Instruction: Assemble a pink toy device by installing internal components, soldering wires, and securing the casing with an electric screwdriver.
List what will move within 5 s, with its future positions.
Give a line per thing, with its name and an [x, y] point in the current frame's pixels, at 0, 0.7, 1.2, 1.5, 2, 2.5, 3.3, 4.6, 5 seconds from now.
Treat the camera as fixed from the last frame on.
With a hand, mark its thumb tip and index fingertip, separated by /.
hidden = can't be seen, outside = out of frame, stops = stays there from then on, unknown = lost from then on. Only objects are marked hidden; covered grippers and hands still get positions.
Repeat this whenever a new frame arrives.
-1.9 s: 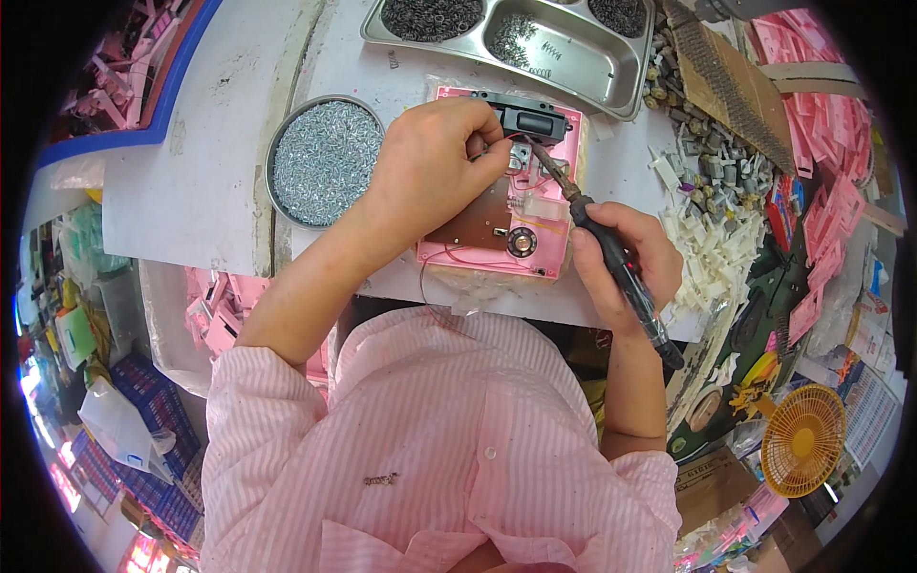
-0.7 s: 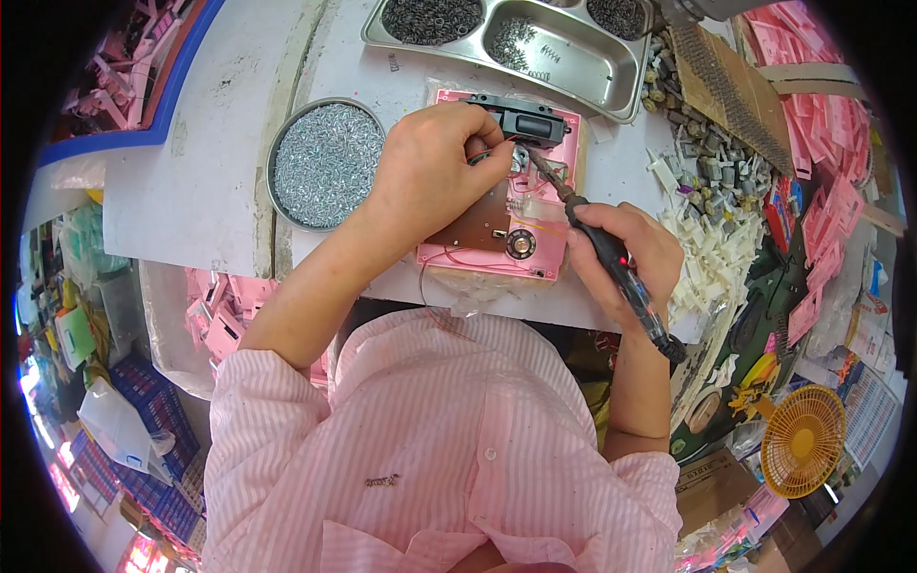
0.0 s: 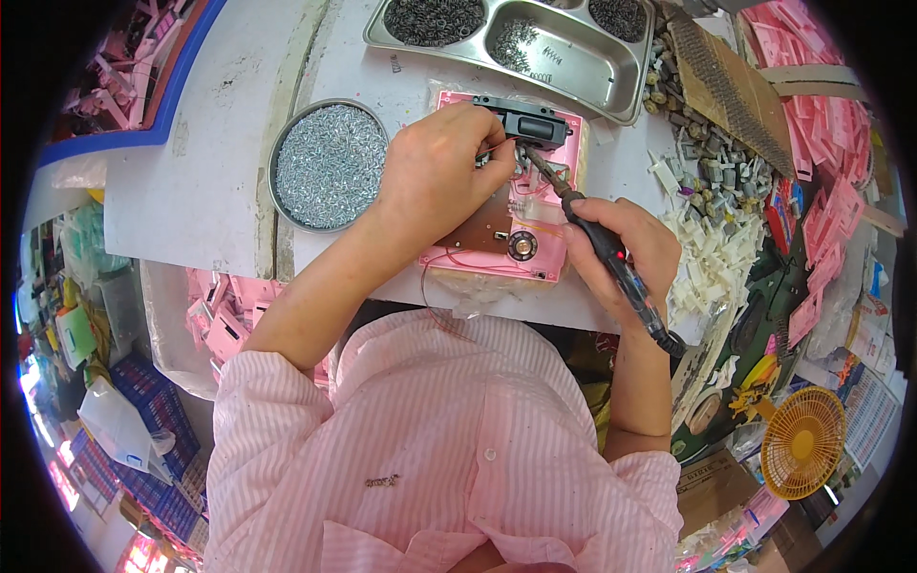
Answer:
black soldering iron: [602, 242] [696, 288] [703, 279] [600, 216] [598, 227] [669, 334] [669, 330] [650, 322] [770, 411]
left hand: [506, 146]/[493, 138] [516, 189]/[513, 165] [529, 226]/[538, 209] [528, 220]/[525, 211] [530, 214]/[529, 204] [520, 231]/[528, 221] [520, 233]/[527, 223] [514, 258]/[518, 249] [496, 253]/[496, 243]
right hand: [564, 229]/[578, 207] [638, 265]/[662, 248] [616, 267]/[654, 230] [549, 219]/[572, 164] [550, 224]/[578, 180] [608, 319]/[618, 297] [616, 311]/[627, 287] [601, 296]/[608, 275] [760, 379]/[764, 371]

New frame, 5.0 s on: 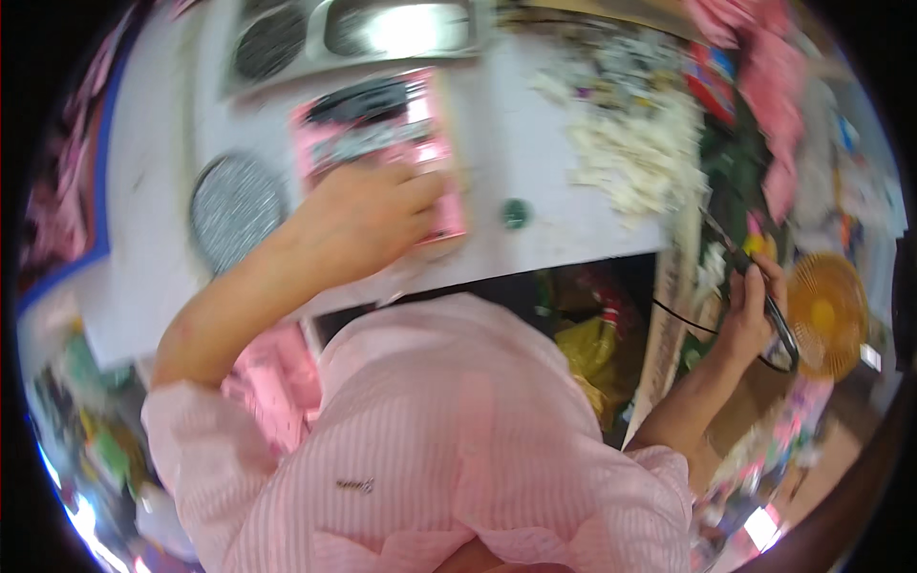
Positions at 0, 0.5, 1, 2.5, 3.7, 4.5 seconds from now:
black soldering iron: [759, 291] [807, 285] [743, 188] stops
left hand: [408, 230]/[404, 220] [403, 225]/[409, 206] [409, 203]/[410, 194] [387, 151]/[389, 122] [394, 146]/[406, 133] [375, 145]/[388, 131]
right hand: [751, 261]/[753, 251] [788, 260]/[789, 253] [698, 234]/[711, 212] [493, 199]/[493, 176] [508, 198]/[509, 178] [514, 194]/[511, 175]

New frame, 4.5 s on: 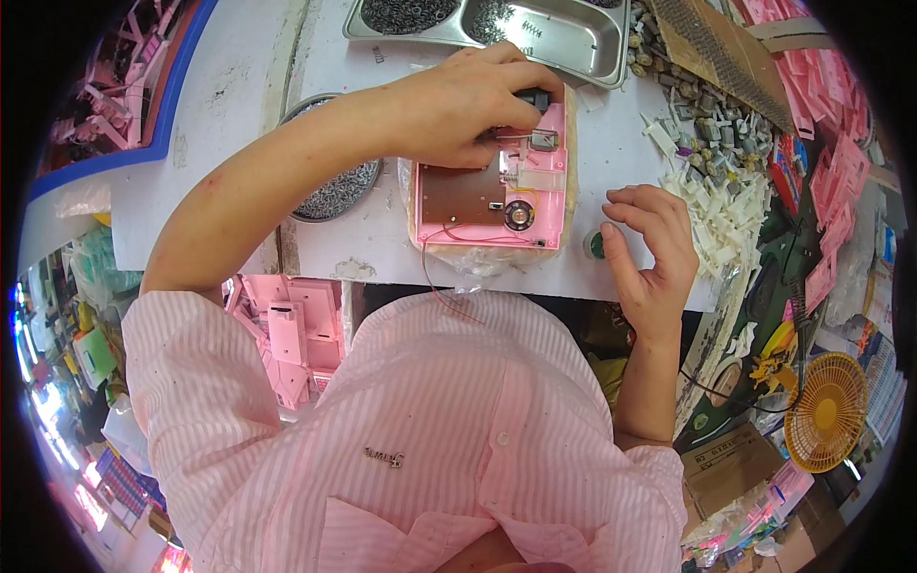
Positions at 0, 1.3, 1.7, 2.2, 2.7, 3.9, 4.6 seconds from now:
pink back cover: hidden hidden hidden hidden [848, 167] [486, 37] [491, 156]
left hand: [489, 137]/[508, 129] [496, 145]/[510, 132] [476, 147]/[494, 134] [485, 216]/[514, 138] [453, 248]/[508, 162] [430, 36]/outside [446, 198]/[420, 127]
right hand: [607, 227]/[613, 210] [557, 142]/[573, 144] [554, 142]/[573, 145] [537, 175]/[546, 152] [824, 166]/[838, 179] [691, 20]/outside [541, 195]/[551, 135]

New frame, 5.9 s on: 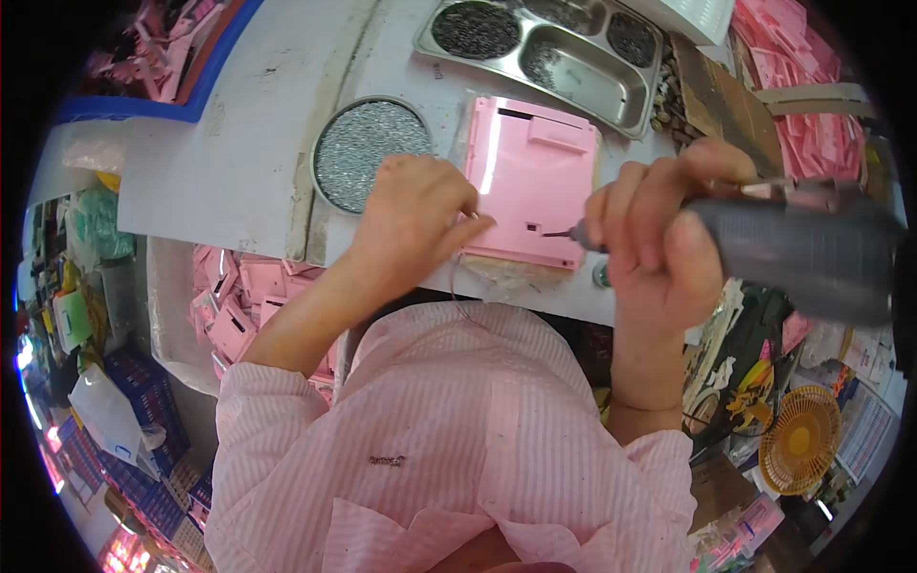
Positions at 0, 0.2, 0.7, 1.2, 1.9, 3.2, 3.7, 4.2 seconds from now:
gray electric screwdriver: [767, 251] [754, 290] [739, 243] [726, 316] [751, 340] [761, 280] [718, 107] [756, 201]
left hand: [475, 213]/[454, 203] [513, 251]/[503, 243] [414, 173]/[404, 161] [490, 205]/[450, 208] [557, 280]/[563, 268] [545, 244]/[549, 227] [385, 157]/[376, 154] [511, 200]/[507, 190]
right hand: [686, 222]/[685, 128] [673, 275]/[671, 178] [650, 228]/[664, 163] [643, 282]/[666, 246] [692, 337]/[709, 269] [713, 247]/[715, 189] [625, 76]/[639, 75] [695, 160]/[680, 75]

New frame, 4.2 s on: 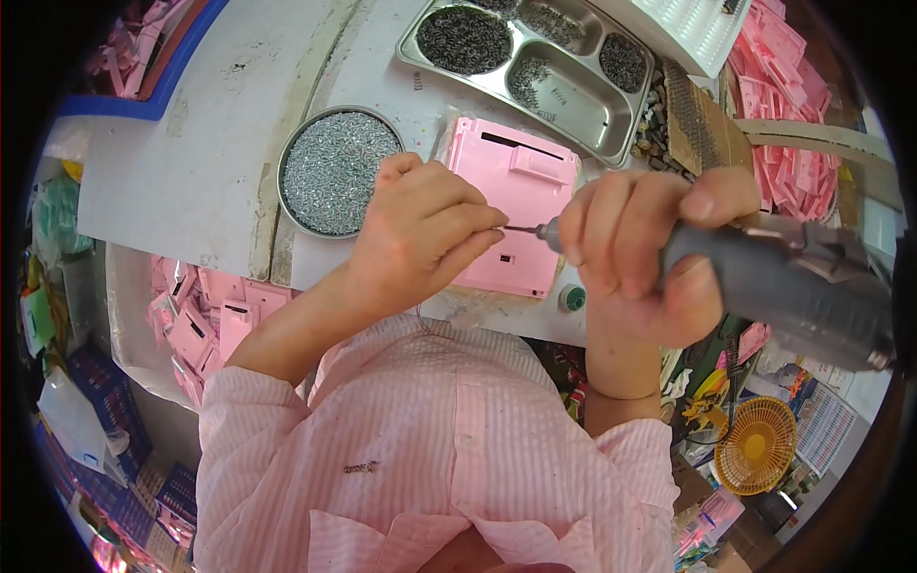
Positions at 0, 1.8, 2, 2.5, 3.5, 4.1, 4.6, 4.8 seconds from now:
pink back cover: [510, 198] [510, 198] [510, 198] [510, 198] [510, 198] [510, 198] [510, 198] [524, 177]
gray electric screwdriver: [738, 275] [608, 46] [677, 79] [664, 180] [690, 273] [688, 327] [586, 302] [608, 263]
left hand: [489, 232]/[487, 224] [437, 224]/[438, 210] [439, 211]/[441, 198] [441, 210]/[436, 201] [443, 246]/[438, 232] [448, 282]/[447, 263] [354, 197]/[357, 132] [540, 156]/[551, 124]
right hand: [699, 267]/[705, 170] [471, 60]/[487, 45] [511, 44]/[527, 11] [494, 161]/[511, 104] [574, 279]/[559, 180] [579, 359]/[584, 248] [418, 290]/[446, 266] [452, 290]/[464, 235]

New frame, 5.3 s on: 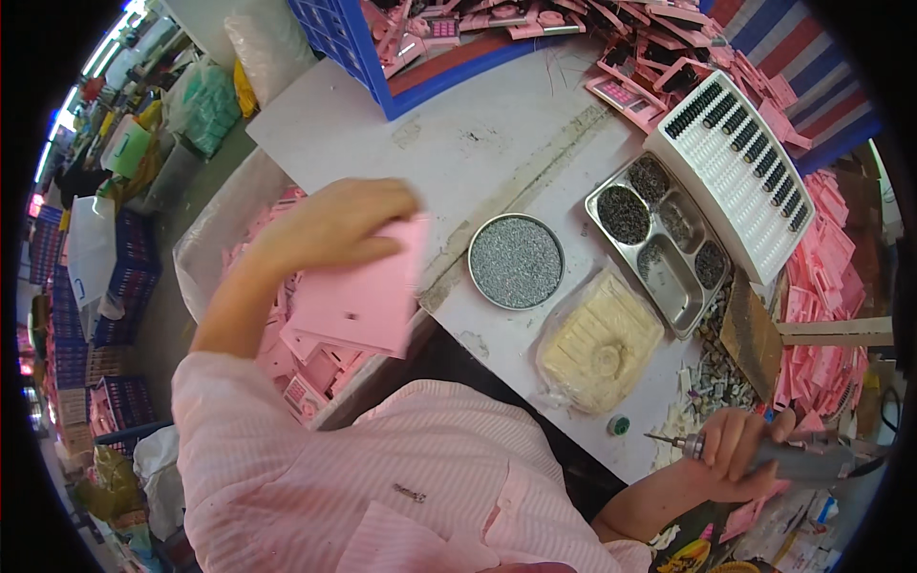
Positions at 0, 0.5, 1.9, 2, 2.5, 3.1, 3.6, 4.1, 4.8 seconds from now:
gray electric screwdriver: [774, 457] [765, 406] hidden hidden [772, 385] stops
small round black speaker: hidden hidden hidden hidden hidden hidden hidden [781, 236] [818, 282]
left hand: [393, 251]/[410, 215] [416, 5]/outside [541, 369]/[552, 363] [539, 366]/[551, 361] [572, 411]/[589, 403] [530, 343]/[527, 341] [527, 371]/[538, 359] [537, 367]/[545, 360] [534, 366]/[541, 358]
right hand: [772, 464]/[777, 433] [743, 397]/[743, 367] [625, 344]/[631, 363] [623, 343]/[632, 356] [572, 464]/[601, 406] [558, 397]/[575, 373] [537, 373]/[552, 364] [771, 225]/[775, 223] [813, 281]/[817, 278]

